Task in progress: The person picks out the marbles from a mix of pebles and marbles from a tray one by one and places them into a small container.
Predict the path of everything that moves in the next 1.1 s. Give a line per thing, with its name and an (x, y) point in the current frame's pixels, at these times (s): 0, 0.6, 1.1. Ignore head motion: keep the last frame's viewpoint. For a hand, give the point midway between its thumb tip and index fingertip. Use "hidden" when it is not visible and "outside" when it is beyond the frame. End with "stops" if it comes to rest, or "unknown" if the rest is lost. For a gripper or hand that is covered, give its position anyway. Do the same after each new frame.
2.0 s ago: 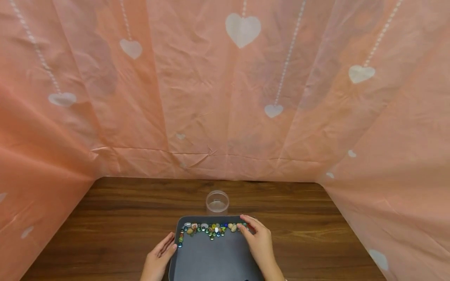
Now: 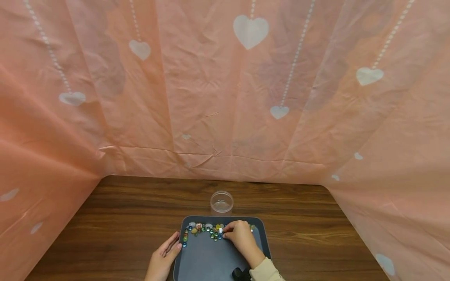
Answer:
glass marble: (224, 233) (227, 222) (229, 204)
right hand: (227, 234) (233, 219) (234, 200)

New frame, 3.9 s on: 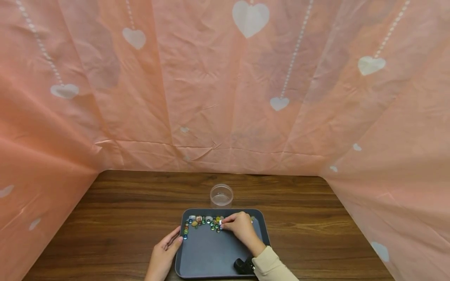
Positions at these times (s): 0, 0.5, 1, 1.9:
dark blue marble: (221, 226) (220, 226) (224, 214) (226, 193)
right hand: (225, 225) (224, 226) (229, 212) (231, 192)

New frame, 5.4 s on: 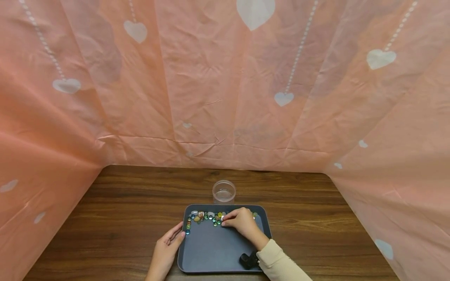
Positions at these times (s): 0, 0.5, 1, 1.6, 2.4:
green glass marble: (222, 223) (223, 221) (224, 209) (227, 201) (221, 190)
right hand: (226, 223) (226, 220) (230, 207) (232, 199) (226, 191)

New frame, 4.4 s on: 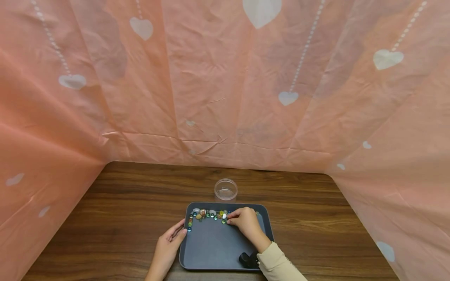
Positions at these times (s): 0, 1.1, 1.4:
green glass marble: (229, 219) (232, 200) (232, 195)
right hand: (230, 220) (237, 198) (239, 193)

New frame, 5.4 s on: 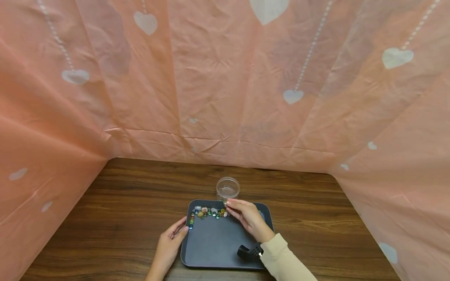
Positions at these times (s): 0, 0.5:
teal glass marble: (226, 204) (230, 191)
right hand: (232, 202) (235, 189)

